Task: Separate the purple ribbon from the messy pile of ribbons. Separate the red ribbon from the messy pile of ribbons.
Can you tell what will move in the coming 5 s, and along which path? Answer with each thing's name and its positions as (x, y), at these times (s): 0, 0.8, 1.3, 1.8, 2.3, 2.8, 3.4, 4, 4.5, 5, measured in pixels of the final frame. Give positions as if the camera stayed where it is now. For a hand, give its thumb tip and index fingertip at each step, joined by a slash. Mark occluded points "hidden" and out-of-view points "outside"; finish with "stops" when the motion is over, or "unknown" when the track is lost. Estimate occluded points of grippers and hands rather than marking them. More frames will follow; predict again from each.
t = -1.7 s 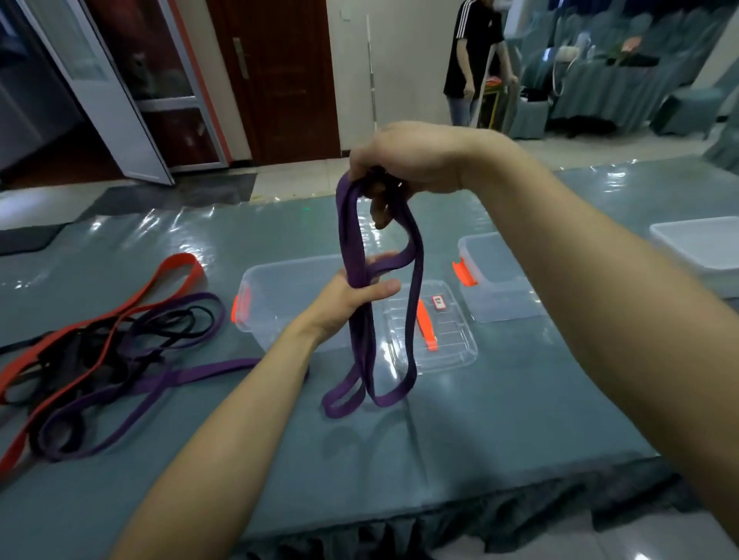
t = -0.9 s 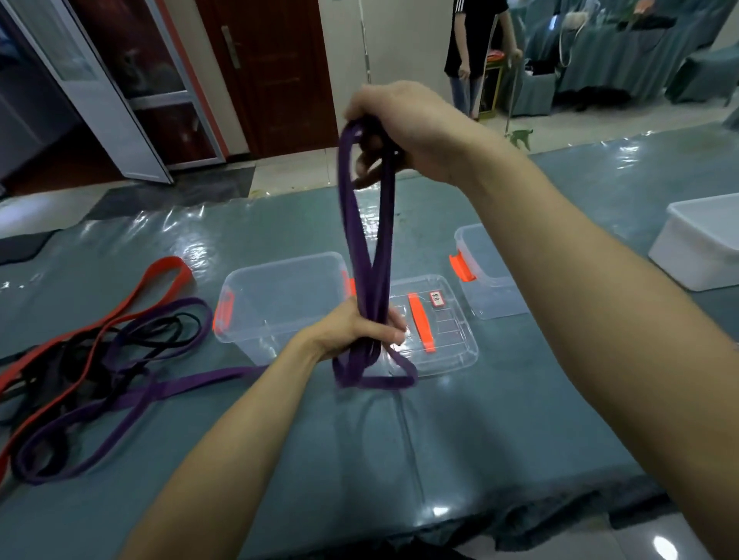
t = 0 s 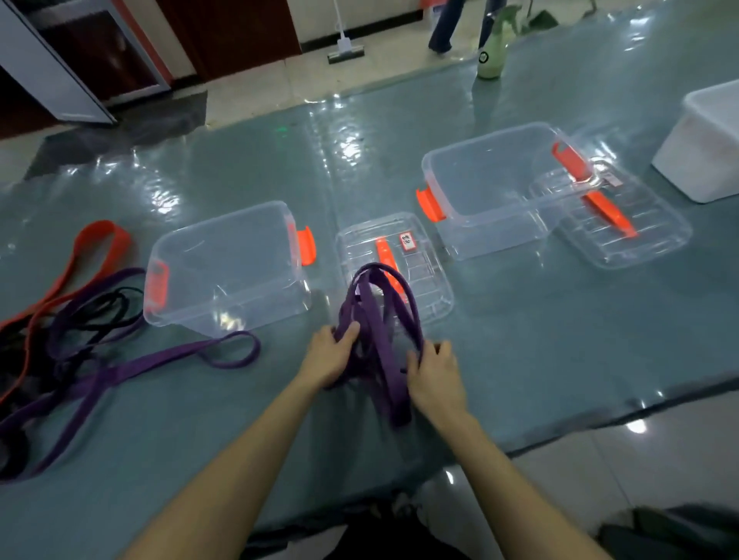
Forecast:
purple ribbon: (376, 337) (373, 325) (390, 346) stops
purple ribbon: (104, 372) (104, 372) (104, 372) (77, 389) outside outside outside outside outside outside
thin black ribbon: (92, 318) (92, 318) (92, 318) (92, 318) (10, 322) outside outside outside outside outside
left hand: (357, 322)/(348, 336) (280, 375)/(269, 359) (69, 462)/(38, 439) outside (9, 352)/outside outside/(23, 279) outside outside outside outside
right hand: (413, 354)/(423, 356) (333, 363)/(338, 362) (137, 405)/(137, 380) (106, 396)/(131, 392) outside outside outside outside outside outside

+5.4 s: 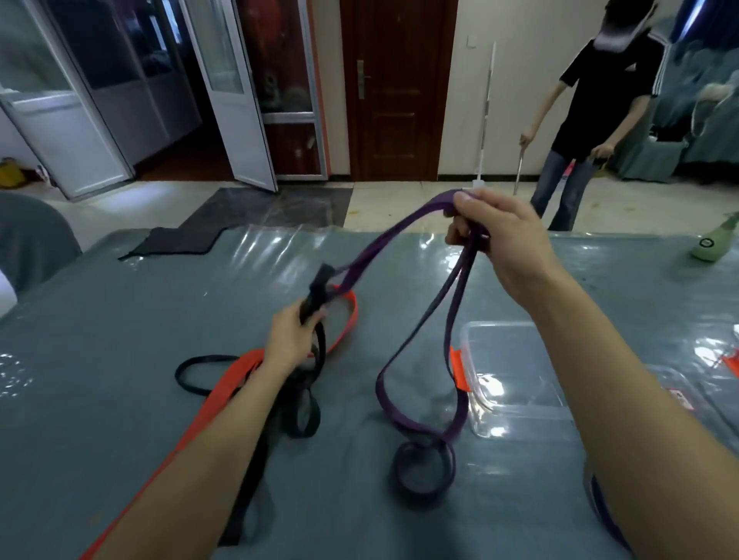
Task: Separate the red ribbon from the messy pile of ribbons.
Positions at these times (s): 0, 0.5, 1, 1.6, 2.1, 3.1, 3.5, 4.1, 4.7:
purple ribbon: (448, 323) (430, 230) (388, 418) (385, 382) (362, 376) (374, 365) (338, 357) (358, 392) (403, 429)
thin black ribbon: (306, 364) (290, 280) (308, 335) (287, 274) (275, 276) (376, 373) stops
left hand: (322, 314)/(319, 314) (262, 165)/(269, 159) (289, 278)/(318, 268) (202, 207)/(221, 193) (190, 229)/(194, 225) (338, 385)/(339, 376) (253, 193)/(264, 201) (274, 247)/(288, 246) (390, 512)/(383, 530)
right hand: (456, 200)/(444, 214) (431, 171)/(415, 212) (381, 298)/(361, 252) (346, 247)/(355, 249) (366, 238)/(371, 228) (360, 217)/(357, 223) (383, 188)/(381, 187) (422, 268)/(409, 271) (493, 489)/(498, 473)

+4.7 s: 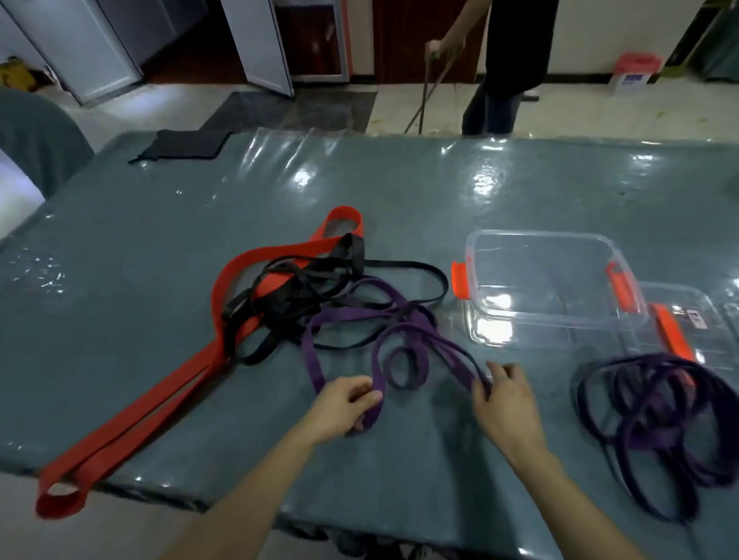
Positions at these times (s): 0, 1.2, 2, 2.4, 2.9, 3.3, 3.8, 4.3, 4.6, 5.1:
purple ribbon: (398, 329) (432, 354) stops
red ribbon: (219, 335) (219, 335) (192, 329) (40, 168) outside outside outside outside outside (5, 297)
wide black ribbon: (289, 300) (289, 300) (289, 300) (283, 272) (289, 324) stops
thin black ribbon: (387, 283) (387, 283) (387, 283) (387, 283) (387, 283) (387, 283) (387, 283) (387, 283) (387, 283) (267, 264)
left hand: (378, 395)/(370, 408) (340, 359)/(343, 341) (195, 369)/(193, 366) (16, 137)/(22, 142) outside outside outside (106, 241)/(108, 194) (58, 225)/(60, 221) (71, 258)/(61, 244)
right hand: (478, 384)/(486, 372) (419, 390)/(442, 352) (252, 369)/(274, 301) (262, 300)/(285, 297) (194, 241)/(246, 200) (59, 149)/(70, 158) (128, 222)/(146, 226) (91, 201)/(77, 174) (207, 305)/(244, 256) (184, 276)/(200, 268)

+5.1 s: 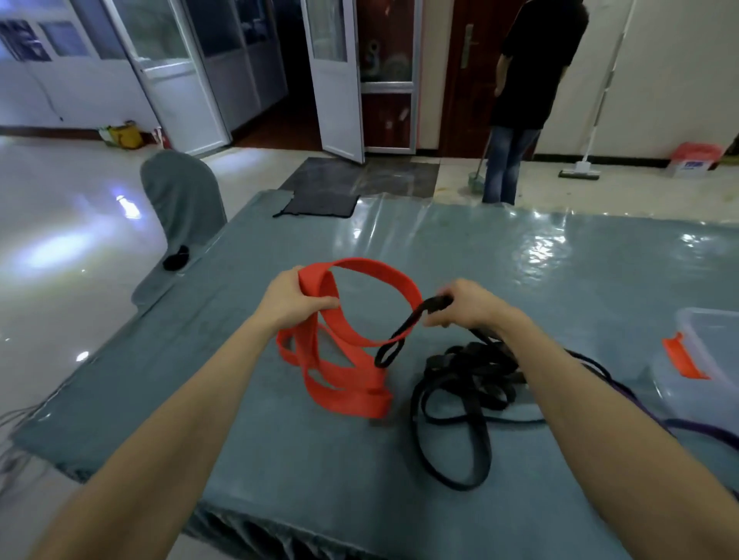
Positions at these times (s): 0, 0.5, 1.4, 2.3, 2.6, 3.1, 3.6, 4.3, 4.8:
red ribbon: (337, 341) (365, 352) (630, 317) outside outside outside outside outside outside
thin black ribbon: (462, 323) (579, 322) (586, 371) stops
left hand: (335, 306)/(323, 292) (391, 307)/(379, 302) (531, 372)/(524, 345) outside outside outside outside outside outside
right hand: (425, 331)/(438, 324) (591, 270)/(582, 275) (682, 250)/(681, 239) outside outside outside outside outside outside

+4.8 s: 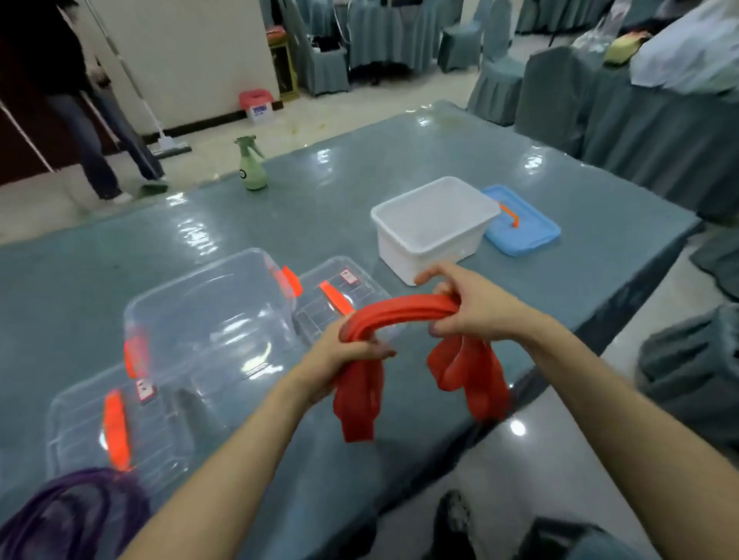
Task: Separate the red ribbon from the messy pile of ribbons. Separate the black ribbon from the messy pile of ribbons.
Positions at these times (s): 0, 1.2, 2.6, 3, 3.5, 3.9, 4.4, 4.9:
red ribbon: (410, 323) (532, 258) (500, 292) hidden hidden hidden hidden hidden
left hand: (385, 361)/(383, 342) (483, 273)/(474, 278) (264, 515)/(251, 514) outside outside outside outside unknown
right hand: (431, 336)/(419, 294) (523, 249)/(533, 257) (315, 436)/(305, 415) outside/(110, 545) outside outside outside outside

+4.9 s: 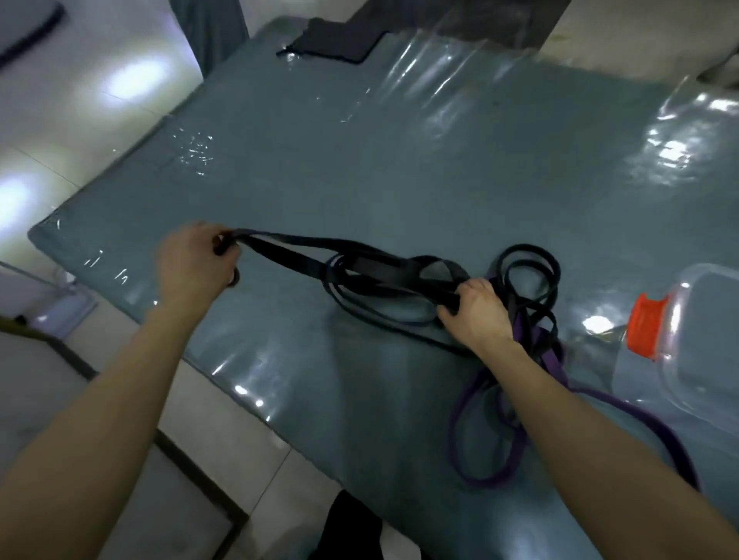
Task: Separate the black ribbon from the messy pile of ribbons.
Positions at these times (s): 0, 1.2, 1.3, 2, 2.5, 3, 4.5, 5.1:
purple ribbon: (543, 369) (543, 369) (543, 369) (543, 369) (543, 369) (543, 369) (530, 377) (468, 381)
wide black ribbon: (352, 263) (406, 294) (422, 298) (439, 270) (425, 288) (426, 321) (242, 179) (279, 281)
thin black ribbon: (522, 289) (522, 289) (522, 289) (402, 235) (484, 347) (484, 347) (436, 316) (421, 322)
left hand: (233, 248)/(231, 238) (357, 266)/(370, 250) (385, 290)/(399, 265) (353, 120)/(340, 108) (372, 296)/(384, 254) (397, 335)/(400, 318) (96, 59)/(94, 31) (217, 275)/(228, 238)
right hand: (441, 307)/(462, 299) (516, 326)/(513, 305) (538, 346)/(543, 326) (599, 250)/(613, 229) (561, 267)/(570, 244) (577, 333)/(592, 324) (492, 342)/(527, 347) (352, 364)/(368, 355)

